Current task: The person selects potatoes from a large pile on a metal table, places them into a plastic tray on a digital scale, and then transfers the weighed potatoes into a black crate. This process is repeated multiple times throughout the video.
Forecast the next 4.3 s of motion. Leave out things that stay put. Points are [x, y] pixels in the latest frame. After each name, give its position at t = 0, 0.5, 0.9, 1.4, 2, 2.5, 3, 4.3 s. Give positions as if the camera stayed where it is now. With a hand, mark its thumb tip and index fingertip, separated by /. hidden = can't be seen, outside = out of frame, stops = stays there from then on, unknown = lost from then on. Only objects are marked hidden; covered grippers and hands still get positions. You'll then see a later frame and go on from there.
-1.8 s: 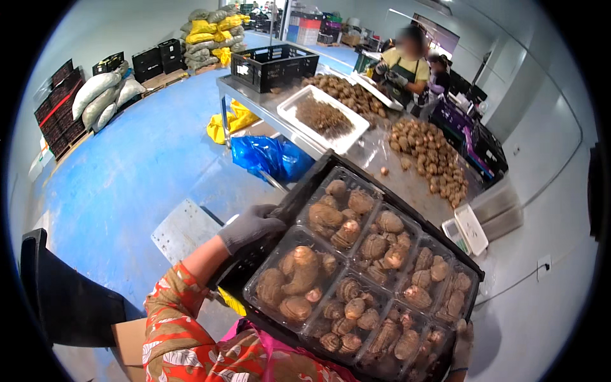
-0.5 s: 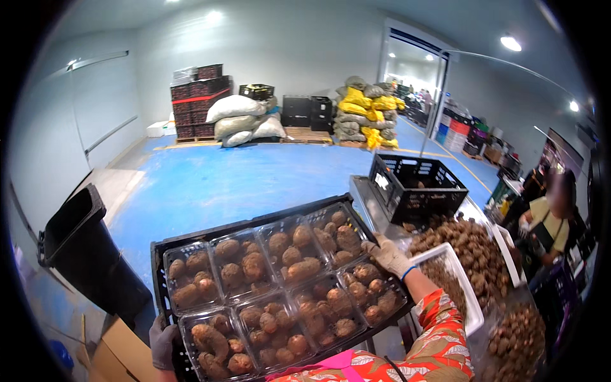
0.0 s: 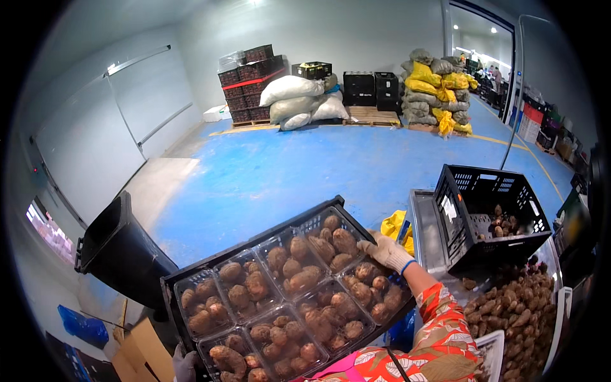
black crate full of clear potato boxes: [284, 298] [356, 190] [350, 133] [364, 97] [368, 77] [369, 72] [374, 70] [390, 91]
left hand: [189, 350]/[187, 339] [220, 274]/[217, 263] [263, 183]/[262, 179] [314, 117]/[314, 116] [330, 90]/[329, 89] [347, 80]/[347, 79] [357, 75]/[357, 76] [384, 99]/[383, 100]
right hand: [358, 246]/[362, 236] [382, 181]/[383, 176] [393, 150]/[399, 150] [407, 120]/[415, 125] [394, 92]/[403, 97] [398, 87]/[403, 90] [401, 83]/[404, 85] [398, 98]/[397, 101]

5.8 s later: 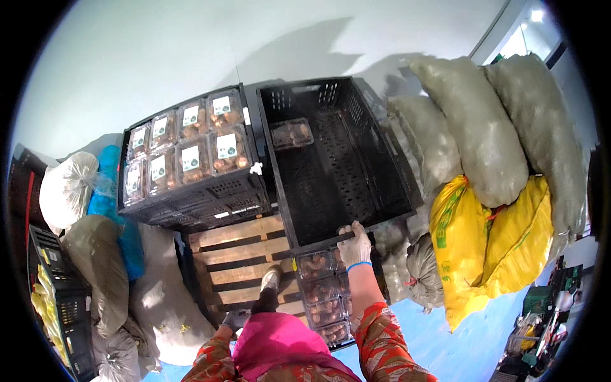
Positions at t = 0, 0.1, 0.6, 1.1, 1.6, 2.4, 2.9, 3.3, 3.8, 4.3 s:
black crate with a single potato box: [334, 164] [338, 168] [351, 278] [343, 323] outside outside outside hidden hidden hidden
left hand: [248, 314]/[248, 315] [242, 313]/[242, 315] [261, 221]/[258, 211] [343, 256]/[337, 242] [395, 380]/[396, 374] outside outside unknown
right hand: [358, 224]/[355, 225] [368, 227]/[366, 229] [389, 344]/[382, 346] outside outside unknown

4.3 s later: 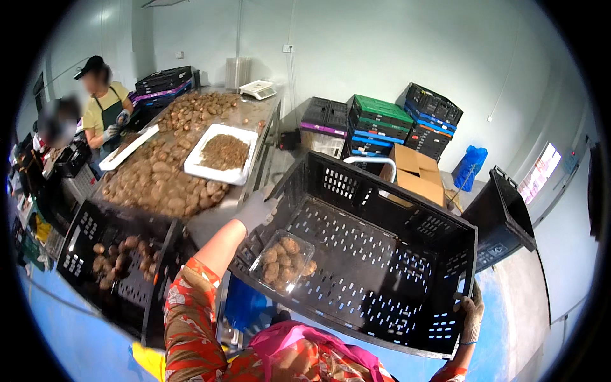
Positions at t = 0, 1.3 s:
black crate with a single potato box: [358, 256] [331, 100]
left hand: [277, 205]/[278, 191] [302, 85]/[301, 84]
right hand: [465, 300]/[472, 283] [375, 111]/[380, 114]

